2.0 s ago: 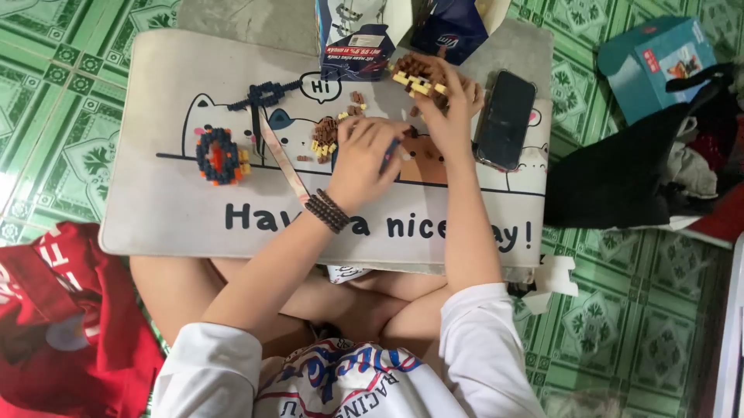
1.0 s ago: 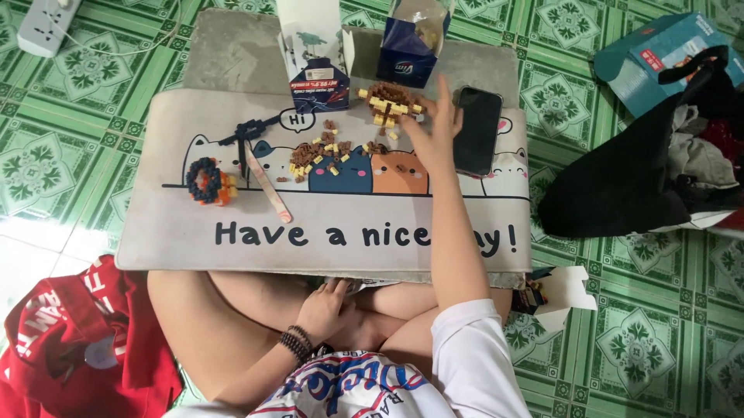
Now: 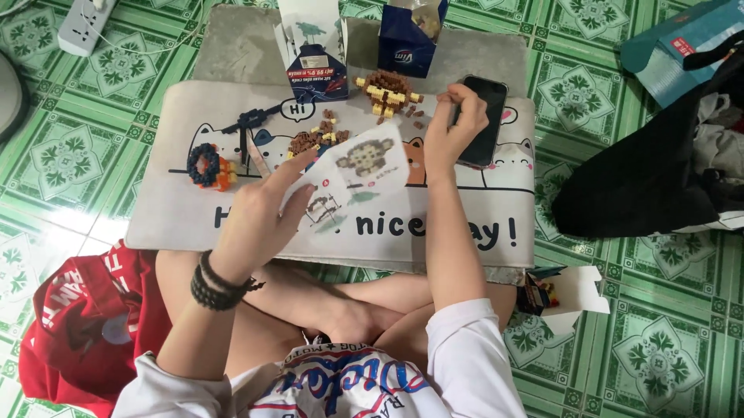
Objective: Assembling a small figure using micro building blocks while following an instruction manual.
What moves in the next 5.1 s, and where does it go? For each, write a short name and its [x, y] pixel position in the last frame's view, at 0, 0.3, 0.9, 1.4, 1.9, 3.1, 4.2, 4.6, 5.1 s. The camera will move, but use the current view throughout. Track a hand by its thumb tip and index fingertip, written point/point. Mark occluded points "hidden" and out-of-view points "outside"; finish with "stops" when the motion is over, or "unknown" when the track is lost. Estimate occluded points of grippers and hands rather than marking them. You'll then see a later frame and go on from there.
paper instruction sheet: [355, 176] [367, 190] [332, 158] [316, 163] [317, 148] [285, 125] stops
left hand: [303, 190]/[313, 155] [340, 172]/[346, 150] [326, 107]/[337, 105] [328, 111]/[336, 108] [327, 111]/[338, 108] [337, 131]/[344, 129] [344, 118]/[347, 118] [345, 119]/[348, 117] [348, 125]/[352, 121]
right hand: [452, 97]/[448, 91] [434, 93]/[426, 88] [352, 153]/[352, 150] [344, 168]/[351, 161] [346, 156]/[344, 161] [395, 121]/[388, 121] [374, 128]/[372, 128] [381, 126]/[377, 126] [374, 137]/[371, 134]

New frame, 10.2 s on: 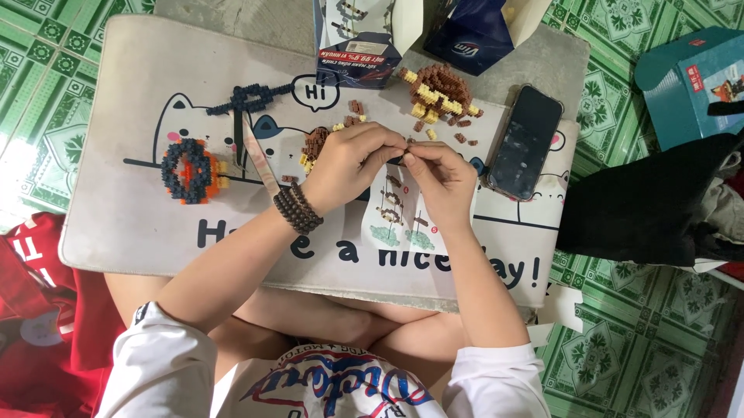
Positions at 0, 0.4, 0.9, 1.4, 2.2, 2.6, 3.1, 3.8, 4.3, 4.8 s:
paper instruction sheet: [405, 212] [405, 212] [405, 212] [398, 221] [387, 217] stops
small brown micro block assembly: [407, 149] [407, 149] [407, 149] [405, 140] [394, 129] [393, 130] [402, 141] [410, 145] [411, 146] [402, 142]
left hand: [399, 142]/[405, 147] [399, 143]/[406, 148] [399, 142]/[406, 144] [392, 137]/[406, 133] [383, 123]/[397, 124] [384, 123]/[398, 128] [394, 136]/[402, 134] [400, 144]/[406, 143] [399, 146]/[406, 145] [398, 141]/[396, 140]
right hand: [410, 156]/[411, 151] [408, 155]/[410, 150] [408, 157]/[411, 148] [366, 192]/[365, 189] [422, 145]/[419, 138] [425, 146]/[421, 137] [425, 146]/[419, 137] [417, 151]/[417, 139] [417, 155]/[417, 142] [395, 175]/[392, 166]

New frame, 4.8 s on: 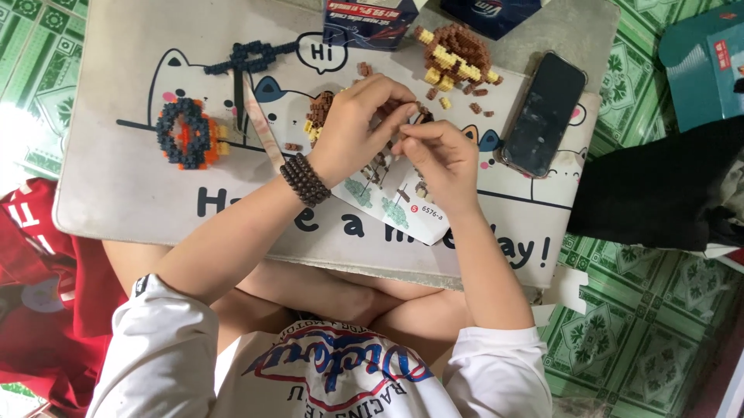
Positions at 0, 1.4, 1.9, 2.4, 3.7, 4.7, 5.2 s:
left hand: [412, 106]/[410, 105] [415, 113]/[420, 110] [414, 110]/[424, 108] [412, 112]/[418, 111] [408, 113]/[414, 114] [402, 118]/[409, 116] [402, 119]/[409, 118]
right hand: [408, 143]/[405, 134] [430, 120]/[428, 108] [431, 118]/[441, 94] [429, 118]/[439, 95] [428, 118]/[436, 102] [424, 121]/[431, 111] [423, 122]/[428, 114]

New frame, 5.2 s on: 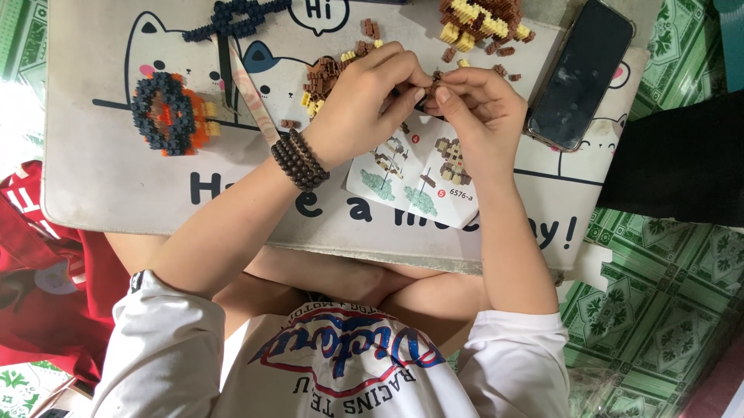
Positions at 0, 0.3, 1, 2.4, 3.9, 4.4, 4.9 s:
small brown micro block assembly: [432, 86] [432, 90] [433, 89] [439, 96] [429, 63] [408, 38] [417, 51]
left hand: [414, 88]/[422, 86] [413, 91]/[421, 89] [418, 88]/[421, 86] [435, 89]/[437, 94] [421, 66]/[439, 50] [402, 46]/[418, 24] [416, 58]/[432, 36]
right hand: [438, 91]/[444, 80] [438, 91]/[448, 86] [442, 89]/[456, 83] [443, 91]/[472, 89] [459, 88]/[448, 81] [410, 92]/[399, 68] [432, 82]/[427, 77]

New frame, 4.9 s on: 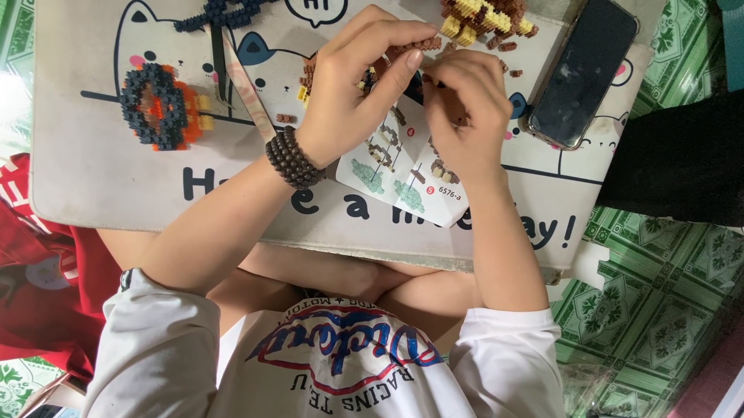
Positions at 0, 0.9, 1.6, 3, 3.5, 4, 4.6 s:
small brown micro block assembly: [416, 46] [422, 69] [425, 71] stops
tiny brown micro brick: hidden [462, 62] [435, 77] hidden hidden hidden hidden
left hand: [415, 53]/[433, 30] [420, 72]/[439, 60] [412, 65]/[430, 50] [413, 68]/[427, 66] [415, 70]/[429, 68] stops
right hand: [432, 78]/[426, 73] [464, 66]/[491, 43] [435, 84]/[465, 52] [431, 88]/[461, 55] [431, 86]/[482, 38] [431, 85]/[491, 32] [431, 87]/[492, 34]

